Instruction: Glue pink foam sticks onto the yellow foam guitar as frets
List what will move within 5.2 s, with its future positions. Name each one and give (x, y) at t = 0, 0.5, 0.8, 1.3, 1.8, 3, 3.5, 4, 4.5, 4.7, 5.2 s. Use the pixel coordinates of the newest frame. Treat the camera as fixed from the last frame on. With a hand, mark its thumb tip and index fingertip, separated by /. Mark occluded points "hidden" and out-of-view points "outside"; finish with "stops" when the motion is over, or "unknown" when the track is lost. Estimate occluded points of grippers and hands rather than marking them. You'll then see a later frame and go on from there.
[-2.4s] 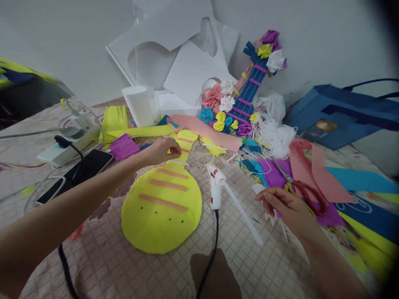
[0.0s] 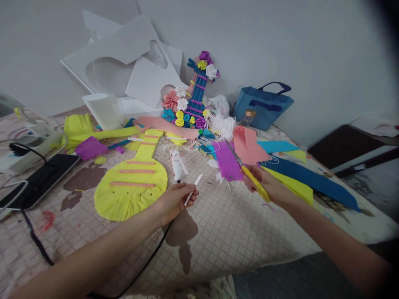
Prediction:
scissors with yellow and red handles: (251, 177) (240, 198) (239, 205) (237, 201) (233, 179) (226, 161) stops
thin white stick: (193, 189) (192, 183) (197, 186) (197, 184) (194, 192) (134, 157) (130, 160) (125, 164) (142, 191) (152, 198) (131, 140)
small pink paper piece: hidden hidden hidden hidden hidden hidden hidden (135, 167) (150, 196) (159, 203) (179, 205)
left hand: (198, 188)/(195, 190) (197, 178)/(195, 181) (202, 182)/(201, 183) (206, 177)/(202, 178) (205, 186)/(199, 189) (139, 159)/(134, 163) (144, 128)/(141, 124) (134, 171)/(136, 171) (150, 202)/(155, 200) (160, 209)/(167, 208) (151, 151)/(139, 143)
right hand: (243, 179)/(243, 175) (231, 206)/(231, 209) (231, 212)/(230, 215) (229, 208)/(232, 210) (225, 182)/(230, 182) (205, 148)/(206, 151) (206, 161)/(205, 164) (197, 172)/(197, 176) (189, 187)/(186, 190) (178, 205)/(173, 192) (184, 191)/(186, 193)

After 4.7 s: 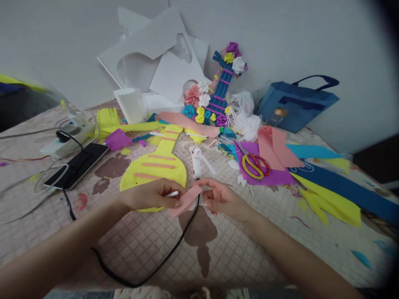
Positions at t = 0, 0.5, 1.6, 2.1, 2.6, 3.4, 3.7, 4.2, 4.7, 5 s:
yellow foam guitar: (155, 172) (156, 178) (138, 160) stops
white hot glue gun: (196, 160) (196, 160) (196, 160) (197, 160) (219, 156) (221, 166) stops
thin white stick: (173, 194) (154, 133) (173, 176) (177, 192) (182, 178) (178, 177) (188, 187) (181, 177) stops
small pink paper piece: (185, 200) (202, 205) (181, 207) (179, 202) (180, 189) stops
left hand: (183, 206)/(189, 206) (172, 145)/(161, 137) (175, 179)/(172, 181) (184, 201)/(177, 199) (182, 189)/(181, 187) (183, 174)/(184, 174) (188, 189)/(187, 187) (173, 178)/(168, 175) (159, 171)/(150, 177) (177, 184)/(179, 185)
right hand: (202, 205)/(195, 190) (206, 190)/(207, 193) (191, 194)/(195, 196) (197, 170)/(202, 168) (213, 168)/(215, 171) (217, 178)/(217, 180) stops

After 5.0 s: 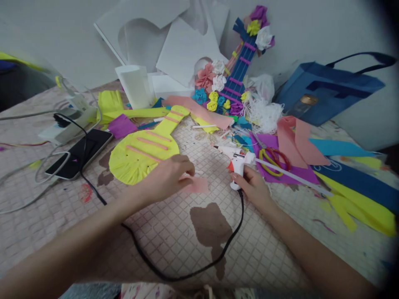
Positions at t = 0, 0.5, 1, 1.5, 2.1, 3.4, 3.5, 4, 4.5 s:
white hot glue gun: (237, 159) (236, 160) (235, 160) (235, 160) (235, 161) (227, 163) stops
thin white stick: (194, 172) (196, 172) (197, 180) (198, 188) (199, 187) (197, 187) (197, 187) (199, 194) (195, 194)
left hand: (189, 179)/(191, 180) (189, 171)/(191, 170) (198, 182)/(196, 184) (195, 185)/(193, 188) (189, 190)/(193, 189) (190, 183)/(190, 187) (191, 183)/(190, 187) (194, 190)/(191, 192) (199, 192)/(195, 193)
right hand: (232, 174)/(231, 174) (231, 174)/(231, 175) (231, 175)/(230, 175) (231, 175)/(231, 175) (231, 175)/(230, 175) (227, 178)/(228, 173) (230, 178)/(233, 176) (208, 209)/(209, 201) (204, 197)/(201, 198)

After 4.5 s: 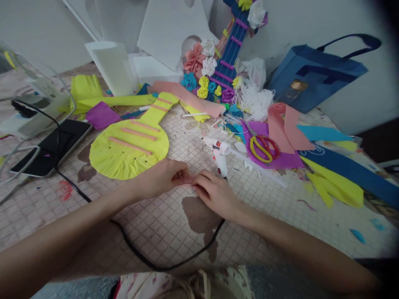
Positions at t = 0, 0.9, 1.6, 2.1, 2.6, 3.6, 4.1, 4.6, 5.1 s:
white hot glue gun: (219, 153) (219, 153) (225, 150) (228, 175) (215, 183) (204, 186) (216, 179) (198, 190) (217, 178)
thin white stick: (186, 184) (188, 185) (185, 186) (182, 178) (185, 174) stops
small pink paper piece: (188, 179) (190, 179) (188, 180) (185, 170) stops
left hand: (190, 182)/(186, 183) (179, 182)/(177, 186) (180, 175)/(176, 178) (177, 170)/(176, 170) (181, 178)/(176, 181) (175, 178)/(178, 179) stops
right hand: (196, 186)/(193, 187) (208, 186)/(208, 191) (219, 158)/(224, 168) (225, 187)/(220, 186) (215, 197)/(212, 195) (206, 200)/(205, 200) (215, 192)/(210, 186) (201, 203)/(202, 204) (216, 191)/(213, 191)

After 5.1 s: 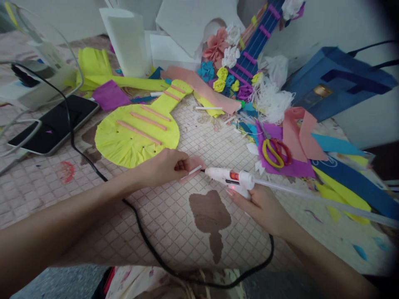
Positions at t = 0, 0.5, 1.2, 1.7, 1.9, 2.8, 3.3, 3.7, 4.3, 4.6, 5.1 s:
white hot glue gun: (234, 179) (246, 163) (246, 157) (247, 153) (248, 154) (243, 142) stops
right hand: (228, 192)/(223, 191) (238, 172)/(246, 185) (237, 164)/(244, 177) (239, 159)/(242, 169) (244, 164)/(243, 162) (238, 157)/(240, 153) (240, 175)/(239, 176) (209, 172)/(201, 170) (207, 170)/(202, 170) (206, 170)/(201, 171) (212, 175)/(204, 177)

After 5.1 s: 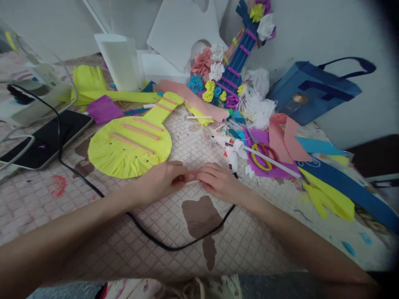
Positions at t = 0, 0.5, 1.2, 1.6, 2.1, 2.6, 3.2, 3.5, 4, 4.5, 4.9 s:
left hand: (184, 181)/(186, 184) (180, 189)/(184, 183) (181, 182)/(185, 183) (179, 182)/(185, 181) (188, 180)/(183, 182) (186, 181)/(185, 181) (189, 183)/(187, 187) (189, 182)/(187, 186) (185, 182)/(184, 186) stops

